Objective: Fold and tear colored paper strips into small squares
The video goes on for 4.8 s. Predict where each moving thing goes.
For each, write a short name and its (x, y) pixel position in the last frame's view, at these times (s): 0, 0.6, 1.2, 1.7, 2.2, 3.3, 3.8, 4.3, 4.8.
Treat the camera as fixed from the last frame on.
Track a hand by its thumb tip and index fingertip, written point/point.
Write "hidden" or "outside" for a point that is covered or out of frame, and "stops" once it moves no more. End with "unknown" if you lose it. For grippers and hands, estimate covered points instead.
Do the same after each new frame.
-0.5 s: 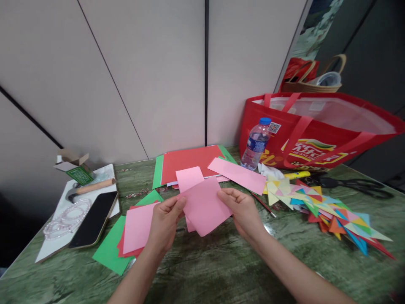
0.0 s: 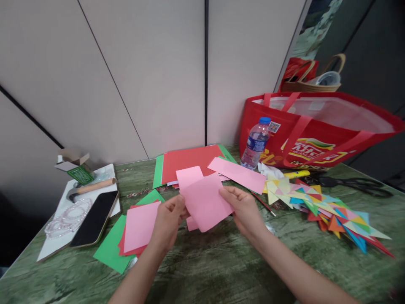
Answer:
pink paper square: (207, 202) (208, 201) (208, 200) (207, 195) (210, 258) (193, 249) (151, 217) (134, 225) (129, 225)
left hand: (188, 197)/(192, 209) (200, 203)/(203, 218) (206, 208)/(211, 213) (199, 203)/(204, 209) (204, 234)/(187, 246) (185, 223)/(170, 239) (149, 202)/(143, 212) (128, 202)/(127, 202) (176, 205)/(176, 214)
right hand: (220, 190)/(219, 191) (221, 191)/(220, 191) (222, 189)/(222, 189) (219, 192)/(219, 193) (206, 222)/(199, 223) (217, 205)/(215, 209) (208, 226)/(199, 202) (213, 224)/(200, 211) (208, 221)/(203, 221)

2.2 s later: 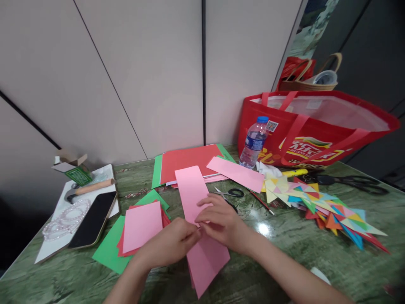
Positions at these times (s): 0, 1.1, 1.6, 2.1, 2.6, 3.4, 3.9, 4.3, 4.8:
pink paper square: (208, 258) (190, 248) (149, 217) (133, 226) (126, 226) stops
pink rectangular paper sheet: (194, 192) (194, 192) (194, 192) (194, 192) (194, 192) (195, 198) (183, 209) (180, 208) (205, 185)
left hand: (203, 233)/(186, 245) (183, 223)/(169, 239) (147, 202)/(142, 213) (126, 203)/(126, 203) (175, 205)/(175, 214) (174, 190)/(183, 200) (168, 187)/(177, 186) (168, 191)/(168, 186) (173, 189)/(181, 186)
right hand: (204, 221)/(198, 222) (216, 205)/(214, 208) (207, 226)/(197, 202) (212, 224)/(199, 211) (207, 221)/(202, 220) (215, 201)/(208, 198) (208, 228)/(198, 234) (207, 229)/(198, 236) (225, 188)/(221, 186)

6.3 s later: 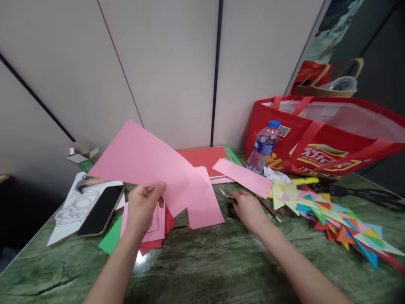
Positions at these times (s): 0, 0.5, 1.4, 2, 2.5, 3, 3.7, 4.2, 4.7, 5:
pink rectangular paper sheet: (149, 165) (171, 167) (186, 173) (190, 177) (190, 179) (191, 179) (192, 180) (191, 180) (188, 176) (198, 182)
small black-handled scissors: (230, 201) (233, 203) (222, 214) (228, 218) (228, 215) (228, 212) (229, 211) (229, 211) (229, 199) (231, 197)
left hand: (166, 185)/(165, 192) (163, 183)/(166, 183) (173, 191)/(175, 195) (181, 193)/(182, 198) (182, 191)/(182, 189) (183, 191)/(182, 187) (183, 192)/(183, 188) (183, 191)/(182, 187) (181, 190)/(181, 186) (187, 189)/(189, 189)
right hand: (238, 204)/(230, 198) (240, 208)/(236, 197) (205, 221)/(204, 207) (206, 220)/(206, 204) (207, 217)/(207, 205) (207, 220)/(208, 206) (211, 219)/(212, 211) (216, 217)/(213, 212) (217, 199)/(217, 201) (219, 199)/(221, 194)

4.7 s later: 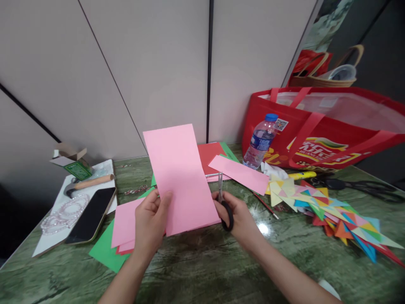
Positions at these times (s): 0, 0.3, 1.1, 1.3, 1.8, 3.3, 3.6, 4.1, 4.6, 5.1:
pink rectangular paper sheet: (180, 178) (191, 184) (221, 183) (229, 182) stops
pink rectangular paper sheet: hidden (195, 196) (195, 196) (195, 196) (197, 195) (194, 204) (201, 212) (211, 225) (177, 185) (185, 191)
small black-handled scissors: (223, 205) (226, 201) (236, 194) (212, 214) (213, 215) (235, 194) (239, 193) (254, 190) (220, 212) (222, 219)
left hand: (173, 194)/(173, 189) (179, 192)/(182, 191) (178, 199)/(176, 192) (179, 199)/(175, 192) (177, 199)/(174, 193) (187, 209)/(184, 184) (196, 213)/(196, 188) (201, 221)/(207, 215) (174, 195)/(176, 189) (178, 201)/(181, 194)
right hand: (212, 202)/(212, 203) (214, 201)/(216, 195) (232, 194)/(231, 186) (217, 221)/(207, 210) (220, 221)/(206, 214) (225, 188)/(226, 183) (222, 193)/(227, 182) (237, 184)/(244, 174) (206, 221)/(208, 210) (202, 228)/(199, 214)

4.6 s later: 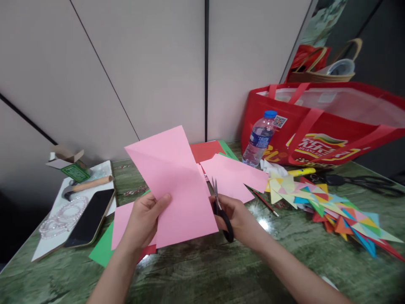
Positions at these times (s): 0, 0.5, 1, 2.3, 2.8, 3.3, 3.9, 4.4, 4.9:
pink rectangular paper sheet: (175, 186) (184, 192) (185, 192) (184, 192) (185, 192) (195, 200) (195, 221) (199, 233) (193, 191)
small black-handled scissors: (220, 212) (222, 220) (223, 219) (224, 219) (225, 219) (235, 200) (240, 202) (243, 200) (226, 203)
left hand: (173, 197)/(175, 190) (177, 202)/(180, 195) (178, 202)/(181, 193) (178, 201)/(181, 194) (179, 202)/(181, 194) (185, 208)/(189, 200) (186, 207)/(187, 205) (191, 213)/(192, 215) (172, 190)/(172, 185)
right hand: (206, 222)/(208, 210) (202, 229)/(198, 215) (200, 228)/(197, 212) (202, 225)/(197, 212) (202, 224)/(202, 218) (216, 202)/(219, 192) (218, 203)/(223, 194) (224, 198)/(228, 192) (216, 203)/(216, 196)

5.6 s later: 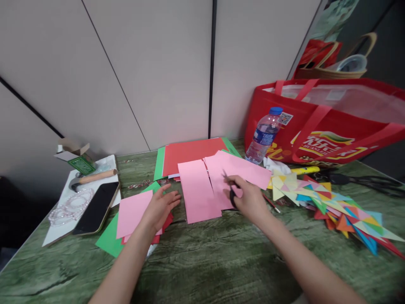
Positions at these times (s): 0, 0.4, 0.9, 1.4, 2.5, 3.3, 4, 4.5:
stack of pink paper sheets: (198, 191) (198, 191) (197, 187) (195, 185) (172, 183) (168, 174) (162, 184) (172, 194)
small black-handled scissors: (231, 190) (214, 208) (212, 208) (212, 206) (233, 204) (237, 200) (224, 206) (225, 223)
left hand: (178, 193)/(172, 184) (180, 191)/(176, 181) (185, 194)/(182, 181) (188, 193)/(186, 182) (168, 181)/(161, 173) (175, 185)/(165, 170) (163, 189)/(156, 172) (170, 193)/(165, 181)
right hand: (230, 192)/(225, 182) (218, 214)/(207, 205) (211, 225)/(206, 205) (223, 210)/(208, 204) (211, 205)/(216, 190) (217, 201)/(220, 189) (211, 211)/(208, 203) (206, 237)/(201, 221)

